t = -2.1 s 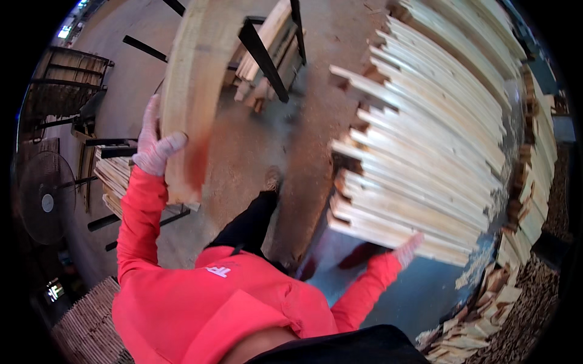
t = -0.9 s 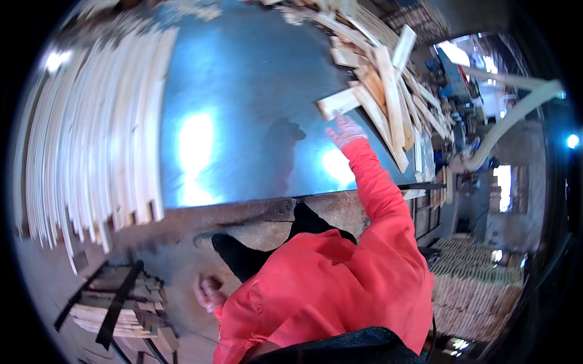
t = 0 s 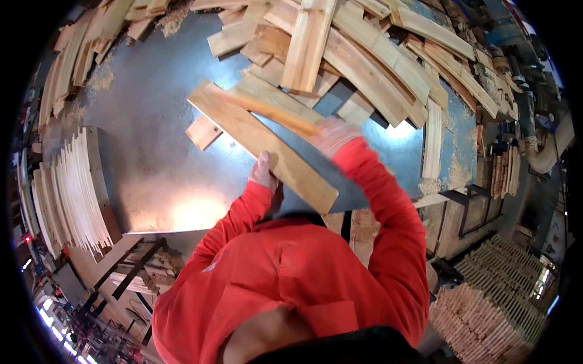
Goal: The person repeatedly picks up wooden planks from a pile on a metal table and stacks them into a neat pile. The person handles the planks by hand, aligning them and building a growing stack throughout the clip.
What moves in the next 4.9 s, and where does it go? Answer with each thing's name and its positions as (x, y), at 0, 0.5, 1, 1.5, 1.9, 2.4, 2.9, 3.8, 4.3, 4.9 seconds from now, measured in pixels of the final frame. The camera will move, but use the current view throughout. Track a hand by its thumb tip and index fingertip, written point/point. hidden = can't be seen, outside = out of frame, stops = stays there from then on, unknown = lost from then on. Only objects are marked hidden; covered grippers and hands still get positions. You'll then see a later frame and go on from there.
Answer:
bunch of planks with an orange-brown board: (262, 147) (251, 161) (212, 138) (275, 159) (231, 150) (177, 175) (188, 171) (188, 171) (188, 171) (199, 152)
pale flat plank: (278, 100) (264, 104) (236, 142) (221, 140) (222, 123) (247, 100) (210, 96) (162, 182) (150, 175) (163, 172)
wide streaked plank: (310, 41) (310, 41) (311, 25) hidden hidden hidden hidden hidden hidden hidden
long tan plank: hidden hidden hidden hidden hidden hidden (375, 37) (249, 108) (162, 158) (126, 187)
left hand: (263, 150)/(270, 149) (246, 163)/(250, 159) (237, 154)/(244, 148) (195, 136)/(212, 134) (182, 130)/(189, 138) (172, 173)/(158, 173) (170, 181)/(159, 173) (150, 179)/(152, 176) (154, 193)/(157, 191) (166, 196)/(143, 189)
right hand: (312, 141)/(319, 121) (300, 165)/(318, 128) (299, 64)/(310, 59) (235, 33)/outside (237, 161)/(249, 114) (302, 155)/(302, 112) (342, 51)/(378, 23) (242, 134)/(257, 90) (159, 235)/(150, 209) (205, 204)/(208, 167)

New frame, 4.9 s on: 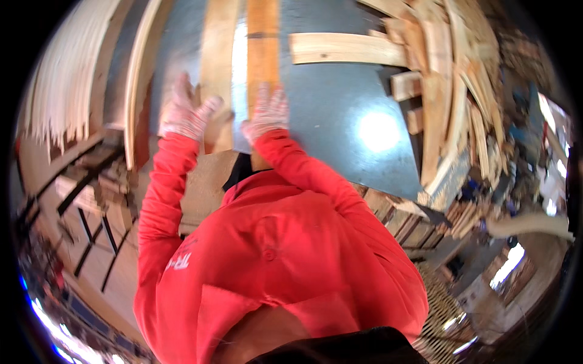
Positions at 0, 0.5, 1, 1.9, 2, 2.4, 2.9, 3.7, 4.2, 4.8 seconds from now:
bunch of planks with an orange-brown board: (263, 64) (212, 69) (210, 70) (212, 73) (216, 75) (251, 80) (227, 70) (197, 74) (228, 64) (228, 55)
light yellow plank: hidden hidden hidden (441, 34) (444, 45) (446, 43) (417, 47) (444, 81) (242, 51) hidden
left hand: (210, 95)/(175, 75) (201, 89)/(187, 84) (220, 109)/(189, 94) (225, 114)/(199, 99) (228, 115)/(201, 99) (258, 108)/(247, 90) (234, 101)/(213, 88) (205, 117)/(180, 101) (218, 117)/(182, 98) (238, 114)/(198, 97)
right hand: (240, 124)/(266, 85) (220, 123)/(233, 79) (463, 91)/(488, 79) (450, 65)/(461, 52) (445, 87)/(461, 70) (444, 88)/(464, 76) (419, 104)/(425, 85) (432, 117)/(459, 105) (264, 129)/(260, 97) outside

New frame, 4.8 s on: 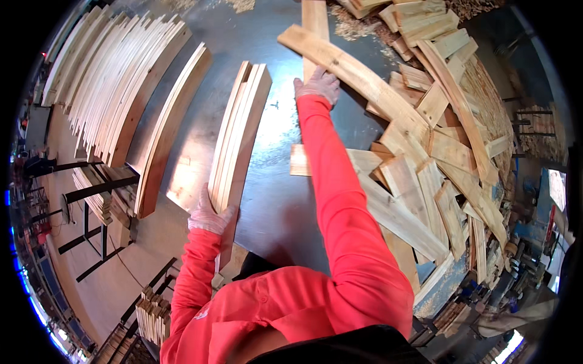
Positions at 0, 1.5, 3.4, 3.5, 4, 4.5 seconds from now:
bunch of planks with an orange-brown board: (235, 150) (218, 164) (230, 133) (234, 131) (235, 126) (221, 142)
long whitish plank: hidden hidden (312, 53) outside hidden hidden
golden-brown plank: hidden hidden (276, 37) (276, 37) (344, 88) (381, 122)
left hand: (232, 207)/(203, 182) (210, 183)/(199, 155) (221, 192)/(199, 163) (221, 190)/(201, 161) (218, 192)/(197, 161) (211, 185)/(194, 155)
right hand: (300, 84)/(330, 67) (341, 53)/(349, 45) (343, 138)/(353, 103) outside (285, 93)/(300, 91) (354, 197)/(390, 168)

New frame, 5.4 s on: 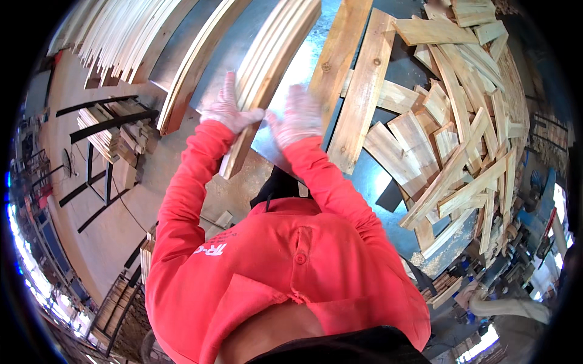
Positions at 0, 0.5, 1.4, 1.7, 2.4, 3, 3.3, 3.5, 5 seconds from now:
bunch of planks with an orange-brown board: (266, 68) (270, 59) (255, 76) (255, 76) (255, 76) (256, 84) (254, 63) (260, 59) (245, 63)
long tan plank: (196, 59) (196, 59) (196, 59) (211, 35) (179, 33) (177, 9) stops
knotty golden plank: (339, 55) (337, 74) (365, 43) (249, 36) hidden hidden hidden hidden hidden
knotty tan plank: (363, 91) (363, 91) (363, 91) (363, 91) (359, 67) (275, 86) hidden hidden hidden
left hand: (257, 110)/(228, 74) (250, 102)/(229, 66) (214, 81)/(187, 57) (188, 80)/(181, 70) (150, 79)/(134, 60) (203, 66)/(192, 36) (236, 110)/(224, 67) (236, 105)/(226, 61) (391, 173)/(393, 166)
right hand: (263, 124)/(292, 89) (328, 114)/(338, 91) (362, 115)/(371, 94) outside (346, 66)/(384, 56) (257, 118)/(280, 98) (376, 166)/(403, 141) (387, 172)/(411, 147) (368, 266)/(369, 245)

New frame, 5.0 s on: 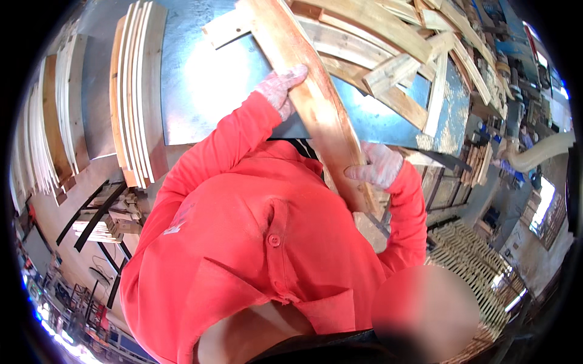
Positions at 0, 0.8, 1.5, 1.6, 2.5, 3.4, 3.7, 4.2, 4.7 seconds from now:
bunch of tan planks with dark marks: hidden outside outside (131, 16) (145, 24) (141, 21) (142, 20) (127, 31) (151, 18)
left hand: (296, 66)/(303, 62) (195, 25)/(207, 24) (179, 32)/(174, 23) (168, 34)/(160, 30) (168, 46)/(169, 39) (164, 28)/(151, 33) (164, 34)/(151, 33) (157, 34)/(148, 36) (182, 23)/(142, 37)
right hand: (349, 174)/(339, 152) outside outside unknown

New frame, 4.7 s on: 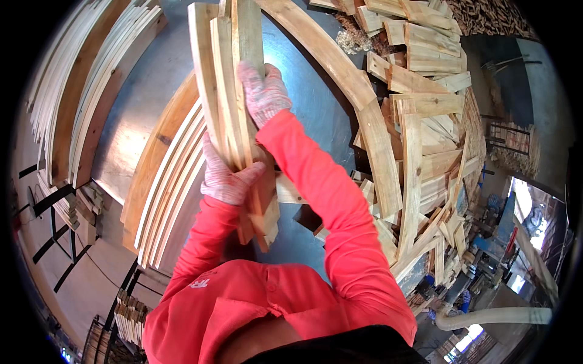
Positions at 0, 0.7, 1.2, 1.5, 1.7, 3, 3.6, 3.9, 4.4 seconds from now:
bunch of planks with an orange-brown board: (173, 182) (173, 182) (200, 180) (205, 193) (211, 187) (184, 258) (202, 189) (204, 180) (227, 2)
bunch of tan planks with dark marks: (235, 118) (246, 162) (226, 177) hidden hidden hidden hidden hidden hidden
long orange-tan plank: hidden hidden hidden hidden (268, 185) (178, 247) (78, 101) (76, 88) hidden
left hand: (261, 168)/(212, 131) (230, 228)/(200, 181) (139, 168)/(130, 164) (172, 204)/(158, 186) (177, 207)/(157, 179) (171, 249)/(151, 233) (75, 79)/(62, 61) (167, 124)/(176, 99) unknown
right hand: (247, 66)/(258, 69) (242, 218)/(255, 199) (203, 226)/(231, 193) (212, 224)/(228, 199) (234, 219)/(239, 210) (267, 275)/(248, 244) (252, 179)/(270, 164) (249, 145)/(270, 134) (355, 12)/outside

